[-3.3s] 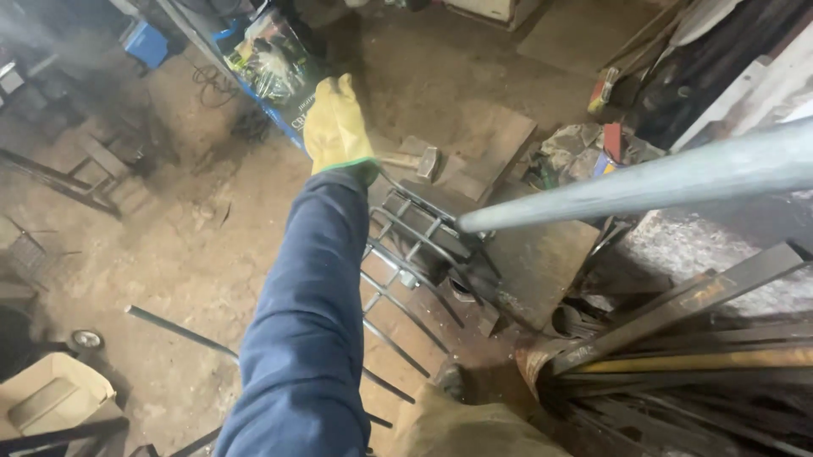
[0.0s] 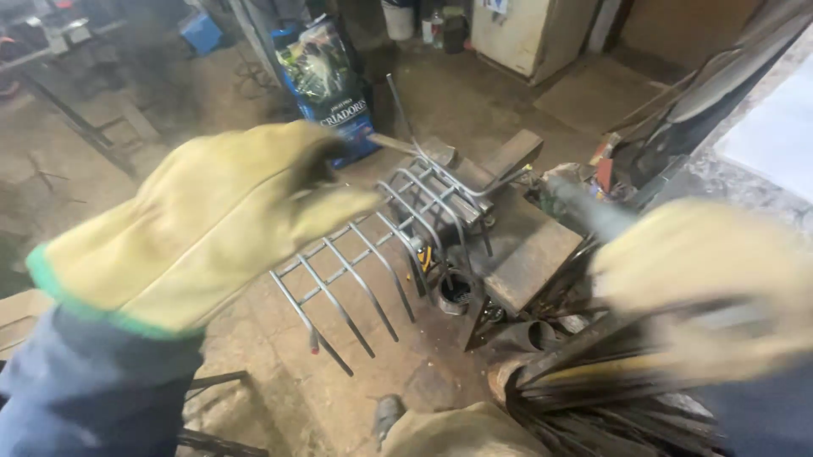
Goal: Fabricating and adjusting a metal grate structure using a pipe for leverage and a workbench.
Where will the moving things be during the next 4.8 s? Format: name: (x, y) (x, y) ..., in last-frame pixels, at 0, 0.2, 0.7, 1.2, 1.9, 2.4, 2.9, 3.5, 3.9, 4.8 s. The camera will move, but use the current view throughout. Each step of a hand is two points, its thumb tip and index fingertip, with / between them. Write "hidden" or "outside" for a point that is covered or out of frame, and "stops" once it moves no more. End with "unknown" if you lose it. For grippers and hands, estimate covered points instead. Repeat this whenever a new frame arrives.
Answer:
welded metal rod grate: (379, 241) (379, 241) (379, 241) (379, 241) (492, 245) (499, 275) (521, 250) (541, 222) (544, 223) (562, 179)
long galvanized steel pipe: (616, 226) (546, 297) (584, 285) (585, 271) (657, 280) stops
steel vise handle: (396, 234) (396, 234) (396, 234) (396, 234) (396, 234) (396, 234) (500, 231) (520, 281) hidden hidden
left hand: (391, 207)/(362, 151) (283, 180)/(292, 145) (249, 208)/(279, 200) (322, 292)/(333, 261) (459, 285)/(448, 287) (437, 248)/(418, 247) (472, 253)/(471, 243) (507, 314)/(505, 315) (490, 282)/(491, 291) (499, 313)/(500, 303)
right hand: (635, 339)/(616, 293) (532, 396)/(525, 382) (521, 397)/(532, 395) (493, 378)/(504, 355) (546, 356)/(553, 353) (544, 357)/(546, 361) (559, 328)/(555, 334) (556, 315)/(553, 331) (566, 314)/(569, 324) unknown

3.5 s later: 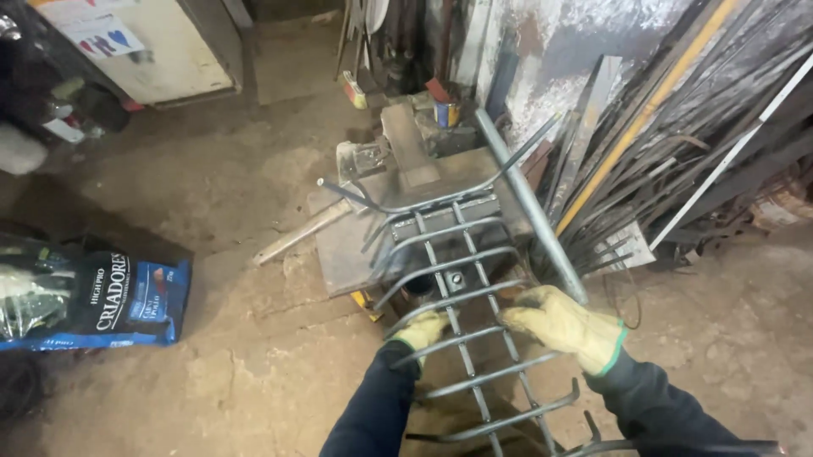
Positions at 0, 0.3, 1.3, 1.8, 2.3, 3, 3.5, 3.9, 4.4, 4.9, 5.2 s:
welded metal rod grate: (480, 324) (479, 316) (493, 300) (491, 307) (506, 335) (494, 397) (739, 444) outside outside outside hidden
left hand: (445, 319)/(442, 319) (414, 319)/(419, 321) (476, 374)/(459, 354) (471, 390)/(482, 380) (477, 376)/(472, 359) (479, 406)/(461, 389) (571, 444)/(547, 375) outside/(626, 418) (643, 427)/(655, 406) outside outside
right hand: (507, 313)/(514, 325) (512, 304)/(517, 304) unknown

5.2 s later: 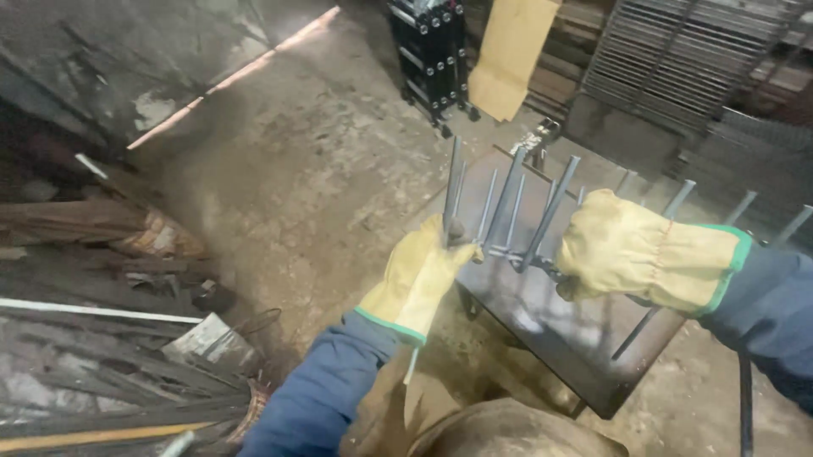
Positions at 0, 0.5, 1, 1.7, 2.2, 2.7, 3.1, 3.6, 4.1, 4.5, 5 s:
welded metal rod grate: (591, 248) (576, 186) (577, 193) (561, 208) (543, 211) (547, 208) (542, 214) (540, 209) (537, 208) (525, 208) (527, 222)
left hand: (478, 252)/(456, 236) (503, 174)/(483, 172) (486, 177)/(490, 169) (473, 185)/(481, 183) (461, 191)/(460, 193) (468, 181)/(459, 189) (467, 183)/(459, 186) (445, 186)/(460, 188) (464, 179)/(452, 183) (446, 180)/(444, 184) (434, 176)/(431, 187)
right hand: (574, 293)/(584, 266) (577, 216)/(585, 218) (534, 249)/(536, 238) (639, 258)/(627, 264) (622, 255)/(610, 258) (620, 252)/(607, 258) (622, 274)/(613, 276) (609, 261)/(602, 278) (608, 260)/(594, 267) (591, 272)/(589, 273) (597, 287)/(577, 287)

